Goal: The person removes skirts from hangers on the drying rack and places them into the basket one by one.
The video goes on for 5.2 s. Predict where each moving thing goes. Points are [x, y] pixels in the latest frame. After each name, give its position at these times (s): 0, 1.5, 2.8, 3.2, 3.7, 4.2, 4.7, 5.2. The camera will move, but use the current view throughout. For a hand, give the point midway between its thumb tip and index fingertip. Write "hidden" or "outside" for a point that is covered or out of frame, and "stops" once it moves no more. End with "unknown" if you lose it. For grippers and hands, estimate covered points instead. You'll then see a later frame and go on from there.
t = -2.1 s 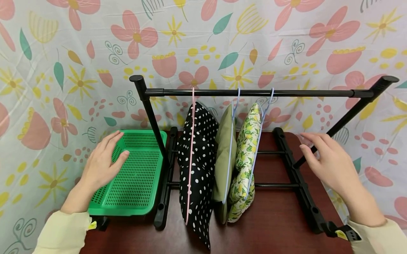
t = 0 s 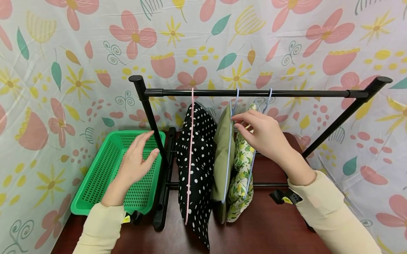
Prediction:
pink hanger: [191, 152] [191, 152] [191, 152] [196, 151] [200, 151] stops
left hand: [163, 140] [175, 149] [177, 156] [178, 156] [181, 157] [181, 160] [181, 163] [182, 164]
right hand: [240, 124] [211, 119] [196, 121] [199, 123] [201, 123] [200, 121] [201, 120] [202, 119]

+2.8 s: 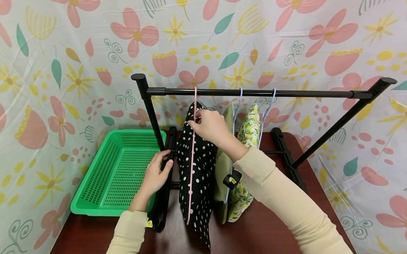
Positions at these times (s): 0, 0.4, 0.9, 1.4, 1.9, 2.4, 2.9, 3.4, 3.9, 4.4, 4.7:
pink hanger: [193, 152] [198, 151] [202, 150] [204, 150] [204, 151] [205, 150] [211, 148] [217, 145] [220, 144] [223, 144] [225, 145]
left hand: [178, 155] [180, 156] [182, 157] [182, 159] [183, 163] [183, 164] [183, 162] [183, 161] [188, 160] [187, 161] [184, 161]
right hand: [198, 120] [202, 122] [204, 122] [202, 120] [203, 120] [205, 118] [208, 114] [213, 113] [209, 110] [217, 110] [218, 112]

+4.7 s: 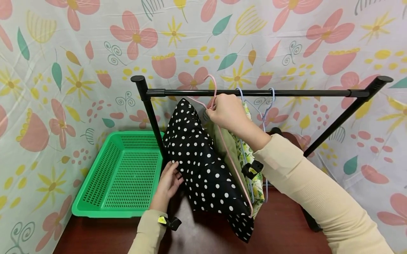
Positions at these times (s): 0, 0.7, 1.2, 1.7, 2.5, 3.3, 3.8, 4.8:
black polka-dot skirt: [201, 167] [202, 166] [202, 166] [200, 164] [198, 163] [191, 158] [184, 157] [177, 157]
pink hanger: [225, 145] [229, 145] [230, 145] [231, 146] [233, 146] [229, 146] [227, 145] [225, 146]
left hand: [185, 162] [183, 158] [182, 156] [181, 150] [179, 146] [168, 144] [155, 146] [136, 148]

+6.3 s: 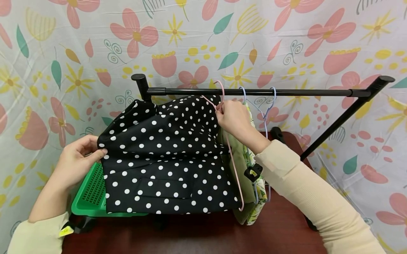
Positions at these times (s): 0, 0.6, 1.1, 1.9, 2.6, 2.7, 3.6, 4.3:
black polka-dot skirt: [167, 155] [166, 155] [164, 156] [169, 156] [169, 150] [169, 150] [165, 147] [159, 144]
left hand: [113, 148] [108, 146] [102, 139] [110, 146] [111, 144] [111, 143] [105, 134] [96, 124]

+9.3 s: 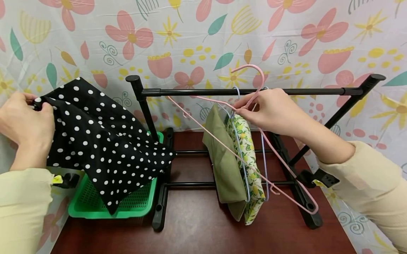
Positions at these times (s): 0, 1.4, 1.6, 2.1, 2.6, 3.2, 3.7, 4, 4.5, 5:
black polka-dot skirt: [104, 145] [120, 160] [123, 164] [127, 167] [132, 168] stops
pink hanger: [251, 135] [264, 130] [268, 130] [275, 126] [287, 125] [301, 120] [312, 118] [319, 121] [324, 135] [324, 142]
left hand: [42, 98] [102, 131] [106, 138] [111, 146] [121, 152] [135, 162] [140, 164] [140, 164] [131, 158] [130, 154]
right hand: [243, 112] [276, 118] [283, 120] [299, 119] [316, 121] [338, 121] [350, 127] [356, 133] [360, 149] [361, 157]

